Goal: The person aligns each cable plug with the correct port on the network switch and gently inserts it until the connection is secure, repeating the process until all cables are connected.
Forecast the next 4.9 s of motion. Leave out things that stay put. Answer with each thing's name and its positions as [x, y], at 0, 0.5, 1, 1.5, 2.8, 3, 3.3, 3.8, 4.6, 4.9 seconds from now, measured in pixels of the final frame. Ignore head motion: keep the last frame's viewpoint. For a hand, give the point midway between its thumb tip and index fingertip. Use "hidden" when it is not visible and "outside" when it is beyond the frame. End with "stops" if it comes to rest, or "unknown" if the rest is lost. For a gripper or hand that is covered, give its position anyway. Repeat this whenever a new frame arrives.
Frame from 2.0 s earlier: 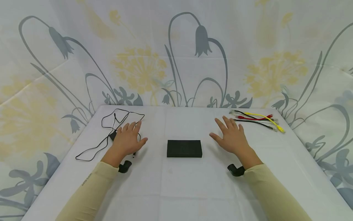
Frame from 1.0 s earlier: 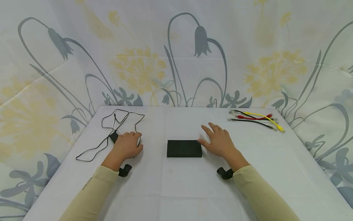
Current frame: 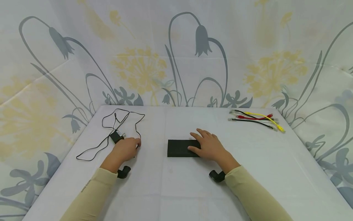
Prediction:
left hand: [140, 147] [139, 151] [141, 151] [149, 148] [164, 148] stops
right hand: [191, 140] [188, 146] stops

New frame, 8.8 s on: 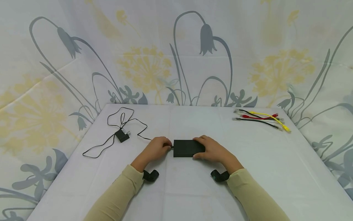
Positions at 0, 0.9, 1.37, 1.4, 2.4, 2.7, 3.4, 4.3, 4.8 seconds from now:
black network switch: [190, 149] [190, 149] [190, 148] [190, 148] [188, 149] [186, 148] [180, 143] [175, 138] [174, 140]
left hand: [173, 147] [176, 146] [178, 148] [178, 148] [178, 138] [179, 136] [181, 134] [184, 141] [183, 142]
right hand: [194, 147] [194, 149] [194, 149] [194, 149] [193, 148] [190, 147] [185, 141] [180, 137] [180, 139]

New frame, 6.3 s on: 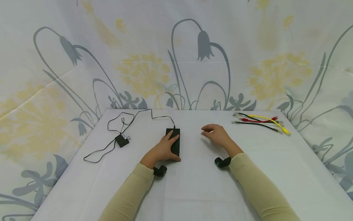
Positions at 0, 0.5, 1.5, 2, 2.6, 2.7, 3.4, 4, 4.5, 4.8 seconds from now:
black ethernet cable: [258, 124] [258, 124] [258, 124] [258, 124] [258, 125] [258, 125] [258, 126] [254, 127] [252, 129] [251, 131]
right hand: [203, 131] [213, 126] [228, 123] [232, 122] [236, 123] [237, 123] [237, 127] [233, 127] [229, 125] [228, 125]

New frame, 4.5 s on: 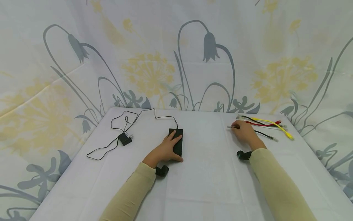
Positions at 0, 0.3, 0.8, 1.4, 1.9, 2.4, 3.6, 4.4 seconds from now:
black ethernet cable: [255, 131] [254, 134] [252, 136] [247, 137] [242, 138] [237, 139] [230, 143] [225, 147]
right hand: [232, 127] [231, 127] [227, 129] [223, 131] [217, 134] [212, 137] [205, 141] [200, 145]

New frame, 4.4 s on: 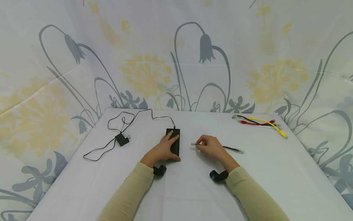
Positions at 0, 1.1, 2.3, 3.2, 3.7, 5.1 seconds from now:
black ethernet cable: [222, 146] [213, 151] [209, 152] stops
right hand: [197, 145] [189, 151] [185, 153] stops

